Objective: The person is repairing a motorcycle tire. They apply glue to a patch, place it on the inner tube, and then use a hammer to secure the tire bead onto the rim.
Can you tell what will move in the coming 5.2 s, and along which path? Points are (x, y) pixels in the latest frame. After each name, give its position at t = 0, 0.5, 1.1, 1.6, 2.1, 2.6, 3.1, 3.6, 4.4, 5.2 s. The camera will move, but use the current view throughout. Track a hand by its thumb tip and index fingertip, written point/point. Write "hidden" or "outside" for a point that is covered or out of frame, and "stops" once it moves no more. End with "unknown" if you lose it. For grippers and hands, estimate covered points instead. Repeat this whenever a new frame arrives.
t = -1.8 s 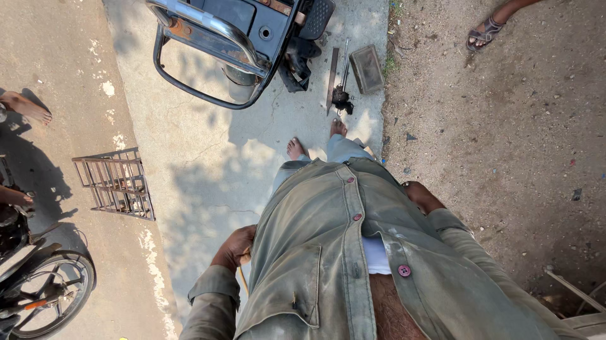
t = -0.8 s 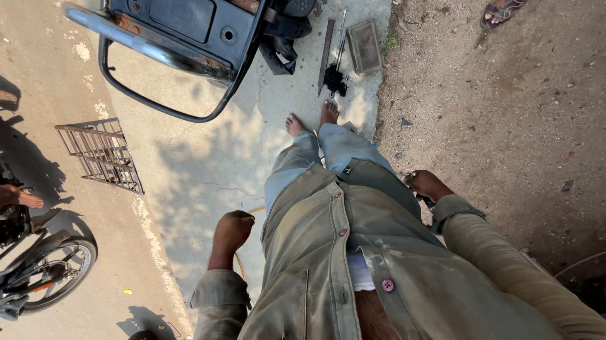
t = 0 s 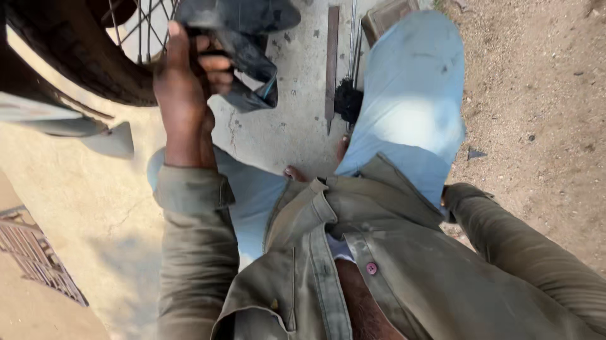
black rubber inner tube: (241, 42) (263, 58) (236, 55) (234, 86) (209, 124) (218, 110) (216, 117) (215, 118) (226, 117) (232, 106)
tire pressure gauge: hidden hidden hidden (434, 318) (315, 197) (313, 167) stops
small hinged toolbox: (383, 19) (383, 19) (383, 19) (383, 19) (383, 19) (383, 19) (338, 109) (311, 137) (175, 275) (175, 275)
red and white glue tube: hidden hidden hidden hidden hidden hidden hidden hidden (390, 51) (384, 78)
left hand: (179, 49)/(209, 60) (205, 22)/(195, 0) (180, 62)/(169, 55) (151, 102)/(151, 102) (129, 160)/(166, 146) (185, 148)/(187, 127) (177, 150)/(180, 131) (182, 150)/(180, 130) (176, 156)/(187, 133) (196, 146)/(200, 142)
right hand: (422, 185)/(422, 186) (404, 176)/(406, 174) (430, 157)/(432, 152) (490, 163)/(487, 159) (306, 143)/(310, 140) (307, 134)/(314, 128) (375, 66)/(402, 49) (366, 85)/(398, 70) (393, 63)/(401, 41) (400, 68)/(403, 44)

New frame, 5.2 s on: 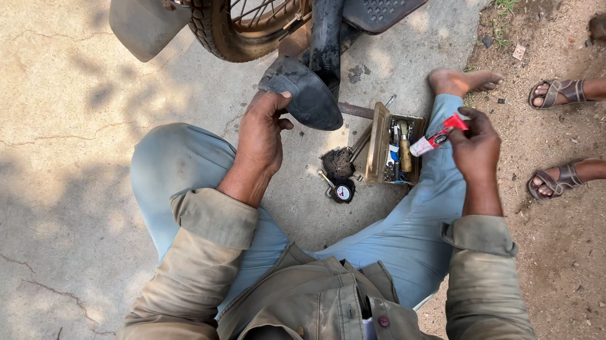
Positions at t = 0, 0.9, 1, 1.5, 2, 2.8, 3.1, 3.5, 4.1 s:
black rubber inner tube: (305, 93) (303, 103) (310, 103) (316, 98) (318, 100) (322, 104) (319, 96) (310, 85) (297, 93)
red and white glue tube: (437, 135) (382, 88) (372, 87) (360, 77) (360, 79) (378, 84) (425, 118) (352, 131) (316, 138)
small black glue cap: hidden (406, 118) (393, 117) (381, 115) (388, 111) (401, 114) (483, 118) (405, 124) (348, 133)
left hand: (281, 96)/(284, 96) (284, 87)/(297, 83) (289, 87)/(303, 82) (306, 91)/(320, 88) (300, 89)/(319, 89) (302, 89)/(320, 91) (296, 88)/(306, 104) (299, 98)/(301, 99) (292, 121)/(289, 100)
right hand: (456, 131)/(465, 114) (362, 85)/(368, 68) (356, 83)/(360, 65) (340, 75)/(347, 54) (339, 75)/(346, 55) (361, 81)/(365, 70) (403, 111)/(404, 115) (357, 131)/(353, 127) (314, 151)/(323, 131)

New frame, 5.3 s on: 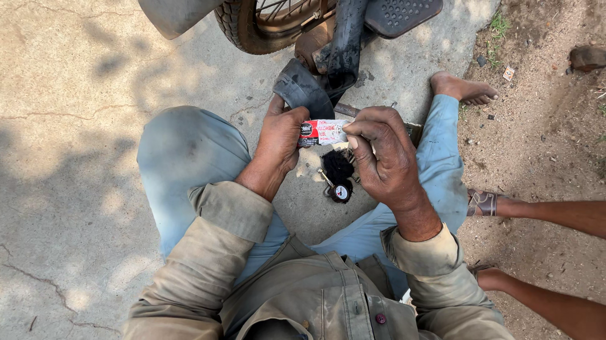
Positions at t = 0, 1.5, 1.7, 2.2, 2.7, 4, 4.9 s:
black rubber inner tube: (308, 87) (307, 88) (313, 88) (315, 92) (319, 99) (328, 99) (329, 98)
red and white glue tube: (322, 132) (322, 132) (333, 146) (378, 119) (389, 79) (392, 76) (387, 81)
left hand: (307, 114)/(300, 86) (309, 114)/(303, 84) (316, 119)/(308, 89) (305, 90)/(303, 78) (300, 87)/(306, 77) (298, 81)/(326, 79) (299, 78)/(330, 76)
right hand: (347, 137)/(351, 128) (394, 118)/(384, 110) (362, 116)/(344, 134) (379, 132)/(366, 128) (402, 74)/(395, 82) (402, 77)/(392, 86) (397, 80)/(387, 90)

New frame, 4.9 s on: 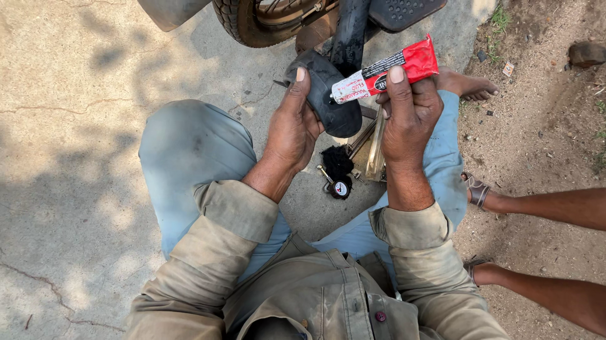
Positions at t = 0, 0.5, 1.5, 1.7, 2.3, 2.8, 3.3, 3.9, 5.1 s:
black rubber inner tube: (328, 93) (330, 95) (332, 91) (331, 84) (344, 87) (340, 84) (339, 74) (341, 79) (328, 94)
red and white glue tube: (386, 74) (408, 76) (381, 104) (360, 117) (310, 122) (317, 117) (325, 126) (332, 133) (420, 96)
small black glue cap: hidden hidden hidden hidden hidden (373, 125) (336, 121) hidden (370, 105)
left hand: (297, 72)/(328, 70) (299, 75)/(327, 75) (307, 91)/(285, 74) (314, 94)/(304, 70) (335, 125)/(319, 62) (330, 123)/(314, 55) (341, 130)/(320, 58) (336, 135)/(330, 69) (312, 95)/(293, 71)
right hand: (397, 72)/(386, 83) (434, 73)/(415, 87) (404, 114)/(381, 111) (383, 128)/(363, 125) (340, 165)/(326, 170) (376, 129)/(375, 120) (339, 132)/(339, 116) (334, 128)/(359, 125) (397, 104)/(385, 92)

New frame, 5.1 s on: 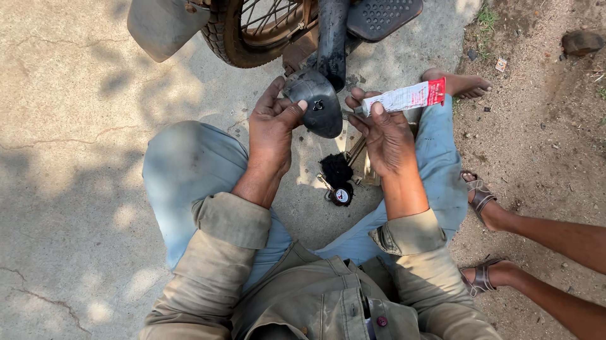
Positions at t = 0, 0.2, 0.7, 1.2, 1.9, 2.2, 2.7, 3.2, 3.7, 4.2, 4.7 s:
black rubber inner tube: (318, 102) (317, 105) (337, 105) (339, 101) (337, 104) (336, 105) (332, 101) stops
red and white glue tube: (405, 97) (383, 99) (432, 107) (402, 87) (401, 94) (403, 96) (391, 103) (381, 103) (395, 107) (388, 96) (397, 100)
small black glue cap: (358, 110) (338, 113) (368, 108) hidden hidden hidden hidden hidden hidden hidden hidden
left hand: (302, 105)/(284, 83) (296, 99)/(295, 97) (314, 96)/(333, 103) (338, 111)/(324, 125) (339, 114)/(332, 125) (337, 112)/(338, 118) (333, 112)/(331, 121) (332, 116)/(330, 123) (331, 115)/(322, 126) (329, 115)/(326, 124) (327, 115)/(319, 126)
right hand: (382, 107)/(371, 96) (359, 109)/(351, 99) (390, 114)/(397, 96) (370, 109)/(379, 100) (369, 112)/(375, 99) (370, 112)/(373, 102) (363, 115)/(368, 104) stops

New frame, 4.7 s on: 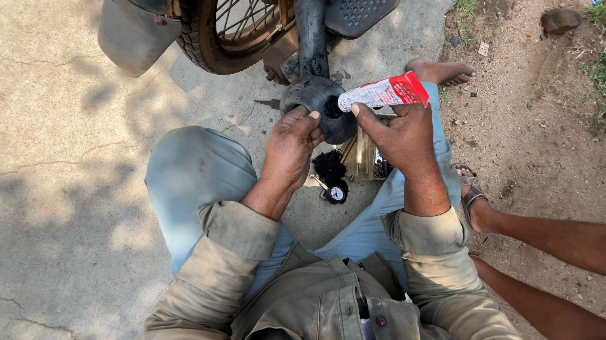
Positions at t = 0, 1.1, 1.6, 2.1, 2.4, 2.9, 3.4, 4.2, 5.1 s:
black rubber inner tube: (318, 102) (318, 103) (315, 103) (316, 104) (314, 104) (315, 103) (321, 106) (325, 109) (333, 93)
red and white glue tube: (383, 93) (371, 101) (370, 103) (372, 104) (367, 100) (369, 96) (386, 84) (443, 80) (408, 126)
left hand: (315, 113)/(308, 125) (317, 116)/(311, 130) (310, 115)/(315, 119) (312, 116)/(315, 123) (313, 117)/(319, 121) (313, 117)/(320, 120) (313, 116)/(315, 123) (311, 118)/(306, 130) (304, 104)/(319, 96)
right hand: (350, 112)/(355, 99) (347, 111)/(352, 97) (348, 115)/(356, 105) (350, 116)/(355, 104) (346, 115)/(351, 104) (352, 113)/(362, 110) (358, 107)/(362, 103) (413, 105)/(409, 86) (397, 142)/(406, 140)

